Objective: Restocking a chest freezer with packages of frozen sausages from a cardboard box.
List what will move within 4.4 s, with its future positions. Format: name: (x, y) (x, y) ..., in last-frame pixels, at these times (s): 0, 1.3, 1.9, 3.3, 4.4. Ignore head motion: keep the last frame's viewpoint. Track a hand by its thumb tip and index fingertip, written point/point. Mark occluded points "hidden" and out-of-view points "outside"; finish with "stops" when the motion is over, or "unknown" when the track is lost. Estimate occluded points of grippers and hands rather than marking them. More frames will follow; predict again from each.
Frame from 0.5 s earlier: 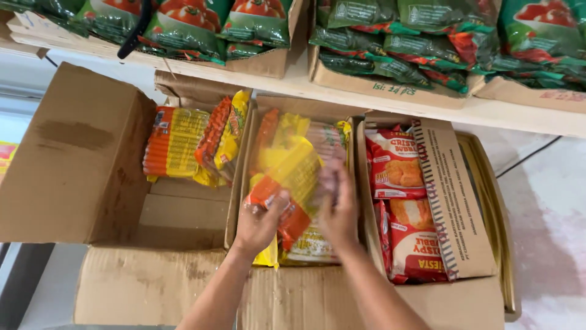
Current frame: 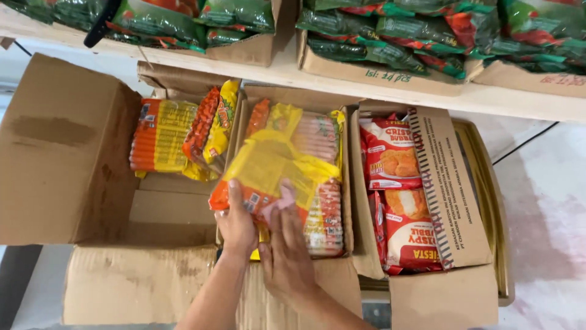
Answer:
yellow and orange sausage package: (270, 176) (272, 181) (285, 177) (271, 182) (297, 173)
small pink cloth: (281, 199) (245, 203) (258, 207) (280, 211) hidden
left hand: (233, 186)/(241, 183) (223, 191)/(238, 192) (238, 189)/(248, 195) (233, 196)/(242, 193) (293, 204)/(291, 188)
right hand: (265, 237)/(278, 203) (260, 239)/(246, 217) (266, 237)/(263, 216) (278, 203)/(276, 202) (308, 160)/(291, 164)

